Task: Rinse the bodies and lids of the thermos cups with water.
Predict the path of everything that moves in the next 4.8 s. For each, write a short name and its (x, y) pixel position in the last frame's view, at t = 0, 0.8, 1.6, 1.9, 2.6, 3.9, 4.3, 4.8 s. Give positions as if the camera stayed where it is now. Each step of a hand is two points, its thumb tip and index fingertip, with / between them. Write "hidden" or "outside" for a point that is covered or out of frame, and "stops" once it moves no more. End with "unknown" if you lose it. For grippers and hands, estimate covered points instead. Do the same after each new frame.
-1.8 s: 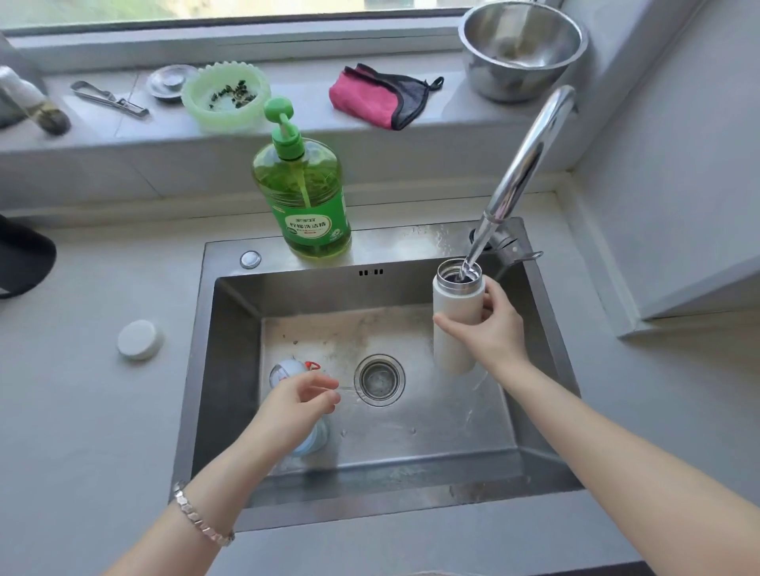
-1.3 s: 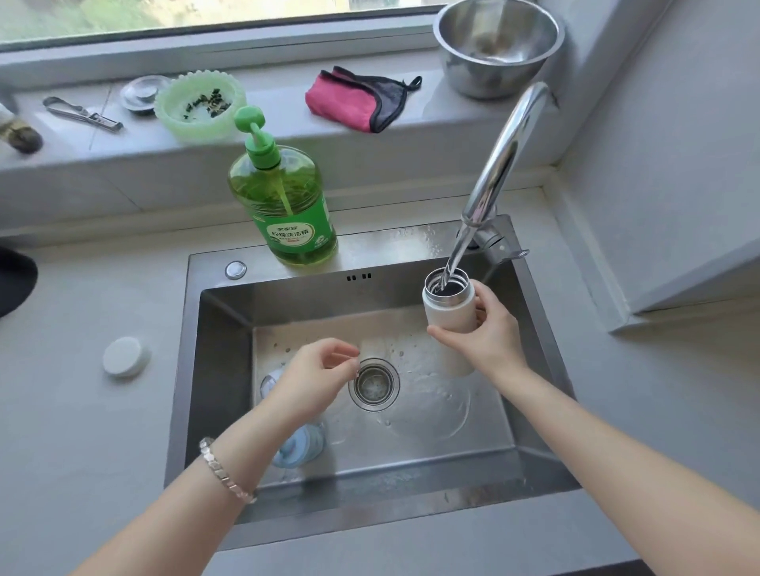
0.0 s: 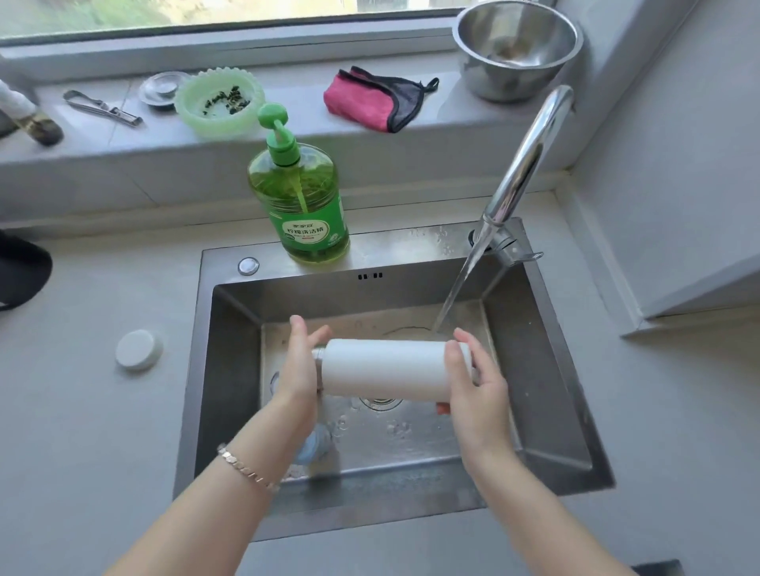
white thermos body: (392, 369) (487, 377) (470, 315) (468, 322) (471, 319) (450, 430) (269, 446) (55, 352)
left hand: (301, 312)/(338, 321) (312, 383)/(328, 388) (475, 313)/(446, 255) (377, 360)/(384, 350) (338, 388)/(344, 380) (218, 478)/(224, 472) (162, 483)/(158, 459) outside
right hand: (455, 339)/(455, 324) (490, 355)/(494, 329) (449, 348)/(472, 300) (448, 340)/(474, 299) (446, 335)/(473, 298) (398, 460)/(415, 413) (174, 514)/(176, 423) (223, 457)/(215, 445)

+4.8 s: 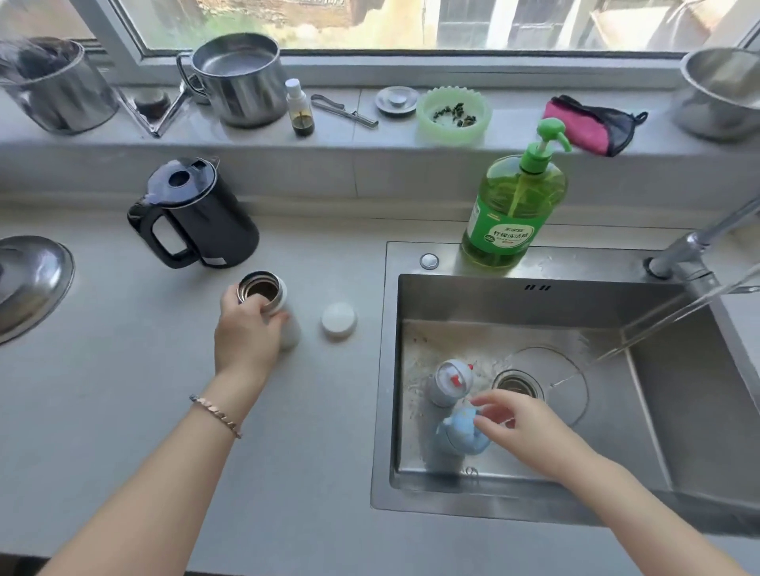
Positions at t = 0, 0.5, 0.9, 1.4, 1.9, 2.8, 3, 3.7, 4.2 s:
blue lid with loop strap: (467, 429) (467, 429) (466, 432) (570, 375) (670, 315) (700, 324) (718, 320) (668, 314) (686, 302)
left hand: (282, 313)/(268, 312) (402, 383)/(398, 353) (484, 443)/(477, 394) (625, 408)/(601, 349) (713, 340)/(694, 286) (695, 303)/(698, 308) (714, 295)/(720, 305) (663, 289)/(647, 303) (646, 311)/(643, 305)
right hand: (473, 423)/(465, 410) (510, 420)/(502, 411) (598, 463)/(587, 452) (649, 391)/(642, 370) (719, 303)/(699, 285) (728, 313)/(717, 294) (752, 305)/(743, 294) (722, 276)/(691, 294) (718, 313)/(691, 279)

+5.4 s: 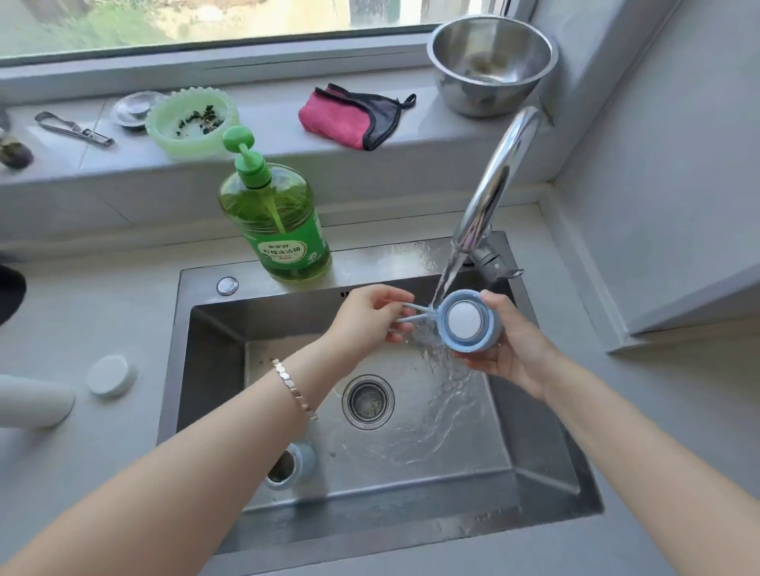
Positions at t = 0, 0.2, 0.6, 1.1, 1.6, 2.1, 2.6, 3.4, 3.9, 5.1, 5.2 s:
blue lid with loop strap: (467, 321) (431, 308) (449, 351) (345, 457) (121, 463) (110, 428) (103, 433) stops
blue patterned thermos body: (291, 464) (291, 464) (291, 464) (291, 464) (291, 464) (291, 464) (287, 462) (450, 334) (451, 329) (385, 324) (385, 324)
left hand: (397, 304)/(413, 302) (351, 320)/(362, 313) (312, 387)/(327, 382) (321, 510)/(305, 410) (123, 495)/(76, 467) (122, 458)/(70, 420) (282, 472)/(274, 441) (411, 327)/(408, 317) (404, 324)/(397, 307) (335, 342)/(344, 355) (335, 337)/(342, 351)
right hand: (476, 293)/(453, 311) (434, 281)/(418, 297) (425, 372)/(441, 327) (333, 513)/(305, 435) (232, 488)/(205, 452) (265, 482)/(253, 467) (373, 476)/(365, 461) (488, 324)/(479, 318) (497, 308)/(493, 305) (431, 281)/(418, 293) (430, 279)/(414, 295)

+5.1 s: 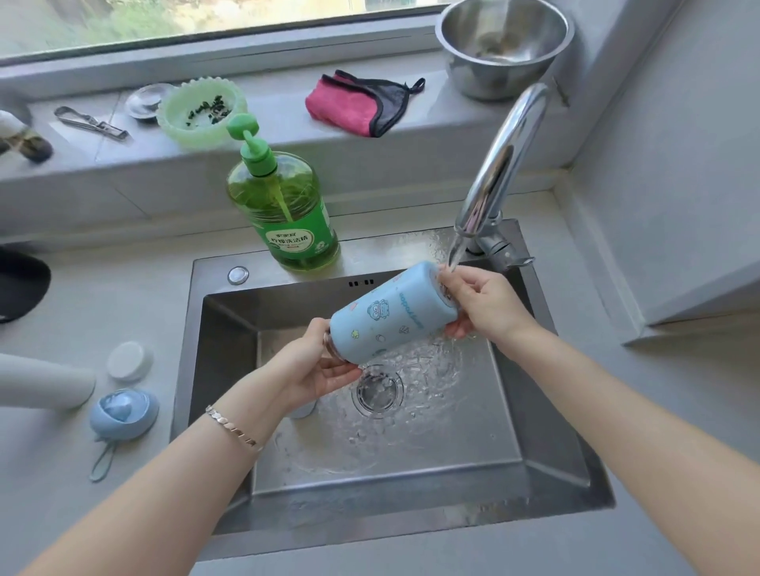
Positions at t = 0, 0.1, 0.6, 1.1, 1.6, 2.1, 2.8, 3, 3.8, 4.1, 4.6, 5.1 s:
blue patterned thermos body: (392, 314) (391, 314) (464, 310) (438, 327) (451, 322) (505, 401) (477, 367) (445, 344) (445, 346) (453, 348) (384, 382) (427, 378)
left hand: (341, 330)/(350, 343) (340, 324)/(348, 339) (416, 279)/(409, 279) (444, 308)/(418, 261) (340, 377)/(343, 371) (336, 398)/(341, 391) (331, 407)/(335, 401) (325, 412)/(331, 403) (368, 358)/(368, 348) (463, 305)/(446, 299) (315, 323)/(349, 319) (333, 328)/(365, 331)
right hand: (437, 269)/(423, 280) (435, 266)/(419, 283) (500, 280)/(480, 322) (413, 348)/(432, 288) (424, 335)/(447, 288) (482, 419)/(489, 380) (451, 385)/(461, 333) (421, 356)/(444, 307) (421, 359)/(442, 310) (419, 368)/(434, 306) (431, 355)/(432, 347) (475, 336)/(476, 326)

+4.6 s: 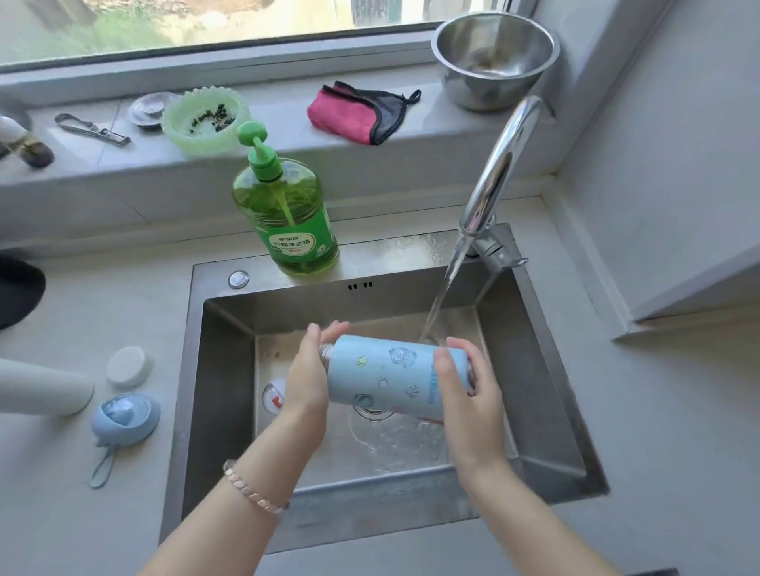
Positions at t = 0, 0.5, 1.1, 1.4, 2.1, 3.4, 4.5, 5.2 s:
blue patterned thermos body: (395, 376) (436, 371) (497, 367) (453, 371) (454, 330) (494, 399) (269, 455) (101, 431)
left hand: (326, 322)/(359, 317) (343, 326)/(372, 331) (362, 385)/(358, 379) (421, 365)/(403, 346) (359, 376)/(359, 378) (306, 436)/(310, 434) (131, 518)/(93, 471) (7, 476)/outside
right hand: (440, 349)/(441, 343) (480, 332)/(479, 323) (504, 343)/(515, 311) (477, 359)/(479, 359) (429, 353)/(453, 300) (477, 442)/(478, 395) outside/(102, 492) (230, 477)/(233, 458)

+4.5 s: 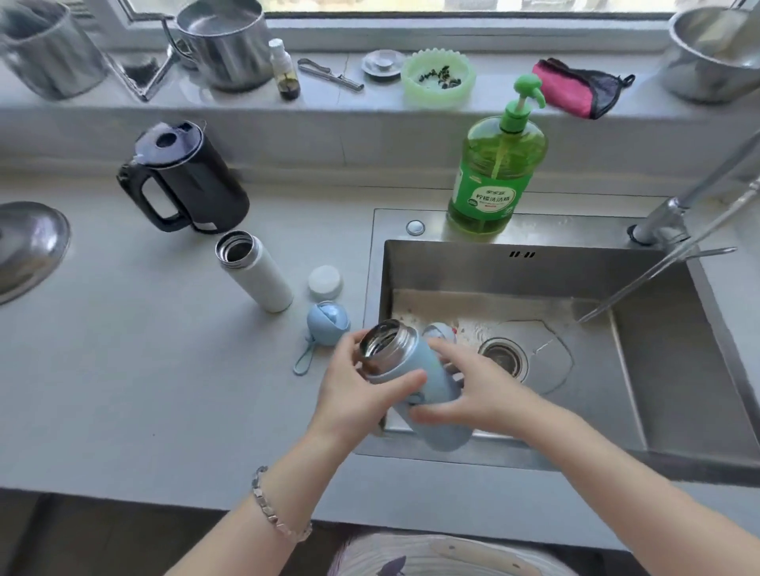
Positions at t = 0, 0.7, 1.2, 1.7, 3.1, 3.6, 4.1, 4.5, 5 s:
blue patterned thermos body: (417, 386) (258, 335) (246, 339) stops
white lid with red strap: (438, 335) (438, 335) (431, 336) (459, 318) (647, 271) (645, 266) (614, 261) (669, 259) (655, 260)
left hand: (421, 373)/(387, 332) (276, 334)/(218, 299) (448, 348)/(425, 309) (478, 329)/(464, 297) (648, 248)/(646, 265) (635, 267)/(639, 262) (622, 229)/(603, 244) (721, 277)/(678, 232) (596, 284)/(599, 251)
right hand: (404, 414)/(401, 347) (447, 376)/(446, 363) (537, 375)/(532, 366) (594, 359)/(585, 349) (682, 265)/(677, 281) (695, 241)/(697, 249) (656, 242)/(658, 253) (689, 278)/(686, 242) (663, 253)/(647, 254)

